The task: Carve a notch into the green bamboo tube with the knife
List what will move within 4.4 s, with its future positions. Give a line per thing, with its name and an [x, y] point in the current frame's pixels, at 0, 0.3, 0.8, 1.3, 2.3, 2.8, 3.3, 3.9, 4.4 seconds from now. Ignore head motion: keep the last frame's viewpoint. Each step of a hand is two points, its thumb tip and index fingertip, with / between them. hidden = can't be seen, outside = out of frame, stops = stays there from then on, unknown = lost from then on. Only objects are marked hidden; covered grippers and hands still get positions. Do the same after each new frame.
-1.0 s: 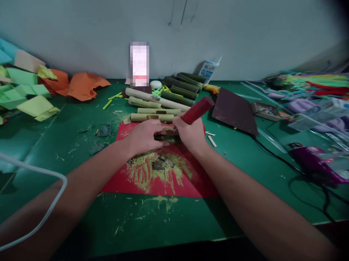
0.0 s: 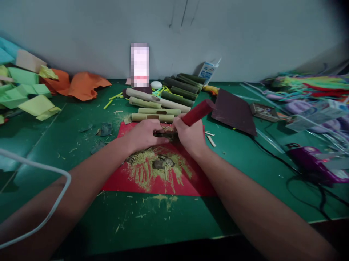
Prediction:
red-handled carving knife: [194, 115] [192, 115] [183, 118] [188, 115] [192, 115] [188, 115] [190, 117] [190, 115] [187, 115]

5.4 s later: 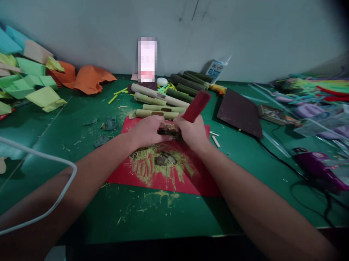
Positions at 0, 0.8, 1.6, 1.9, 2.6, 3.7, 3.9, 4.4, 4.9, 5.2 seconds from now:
red-handled carving knife: [194, 110] [201, 113] [199, 114] [199, 113] [203, 111] [201, 115] [207, 115] [205, 119] [198, 120] [194, 116]
left hand: [171, 137]/[164, 135] [170, 139]/[170, 133] [170, 141]/[168, 135] [170, 140]/[168, 135] [169, 140]/[167, 134] [167, 140]/[166, 135] [165, 141]/[167, 134] [168, 140]/[167, 132] [168, 141]/[168, 136] [169, 144]/[171, 135]
right hand: [175, 122]/[181, 127] [180, 120]/[185, 126] [178, 120]/[182, 127] [178, 121]/[183, 127] [182, 119]/[188, 125] [176, 115]/[180, 126] [178, 115]/[181, 117] [174, 117]/[182, 119] [171, 121]/[176, 126] [172, 120]/[177, 126]

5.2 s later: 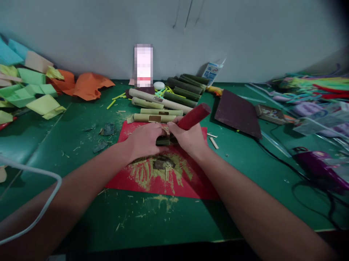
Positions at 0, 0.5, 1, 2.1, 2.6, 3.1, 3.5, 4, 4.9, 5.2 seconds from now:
red-handled carving knife: [190, 119] [184, 116] [182, 120] [182, 114] [184, 114] [189, 113] [171, 128] [150, 116] [154, 133] [153, 133]
left hand: [167, 148]/[169, 138] [168, 146]/[169, 138] [168, 143]/[167, 139] [166, 144]/[166, 139] [166, 144]/[166, 138] [166, 144]/[162, 139] [182, 142]/[178, 112] [157, 116]/[156, 115] [161, 137]/[165, 132] [162, 137]/[165, 133]
right hand: [169, 124]/[174, 129] [167, 123]/[171, 129] [165, 124]/[171, 131] [167, 126]/[173, 131] [167, 122]/[171, 128] [170, 122]/[175, 127] [166, 132]/[167, 132] [176, 144]/[174, 137] [169, 148]/[172, 142] [169, 149]/[173, 144]

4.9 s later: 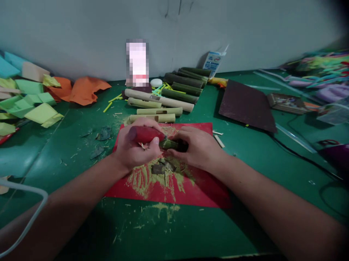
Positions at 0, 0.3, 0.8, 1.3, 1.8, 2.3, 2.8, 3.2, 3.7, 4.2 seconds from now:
red-handled carving knife: [148, 136] [147, 136] [146, 137] [144, 132] [142, 128] [149, 127] [157, 120] [153, 116] [149, 117] [157, 120]
left hand: [156, 139]/[160, 134] [157, 140]/[160, 135] [164, 135]/[166, 139] [167, 133]/[162, 141] [163, 132]/[160, 138] [168, 131]/[164, 137] [170, 125]/[163, 133] [168, 126]/[162, 131] [167, 125]/[162, 130] [173, 125]/[167, 131]
right hand: [169, 150]/[172, 144] [168, 151]/[173, 145] [166, 149]/[174, 147] [165, 150]/[171, 147] [166, 149]/[170, 147] [166, 145]/[169, 145] [165, 145]/[165, 140] [165, 144]/[167, 143] [166, 146]/[168, 140] [167, 142]/[168, 136]

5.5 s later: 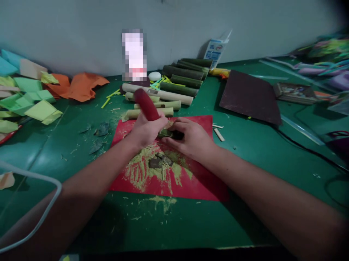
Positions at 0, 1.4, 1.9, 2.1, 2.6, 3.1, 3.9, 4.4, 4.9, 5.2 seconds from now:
red-handled carving knife: [148, 108] [147, 112] [150, 110] [151, 112] [148, 109] [151, 111] [150, 114] [144, 112] [143, 111] [142, 110]

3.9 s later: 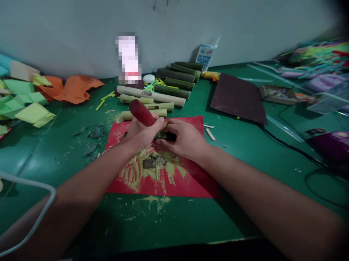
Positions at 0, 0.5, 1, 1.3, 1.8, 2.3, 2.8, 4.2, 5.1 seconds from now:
red-handled carving knife: [143, 115] [138, 113] [137, 112] [136, 112] [138, 115] [138, 117] [134, 117] [136, 109] [136, 110]

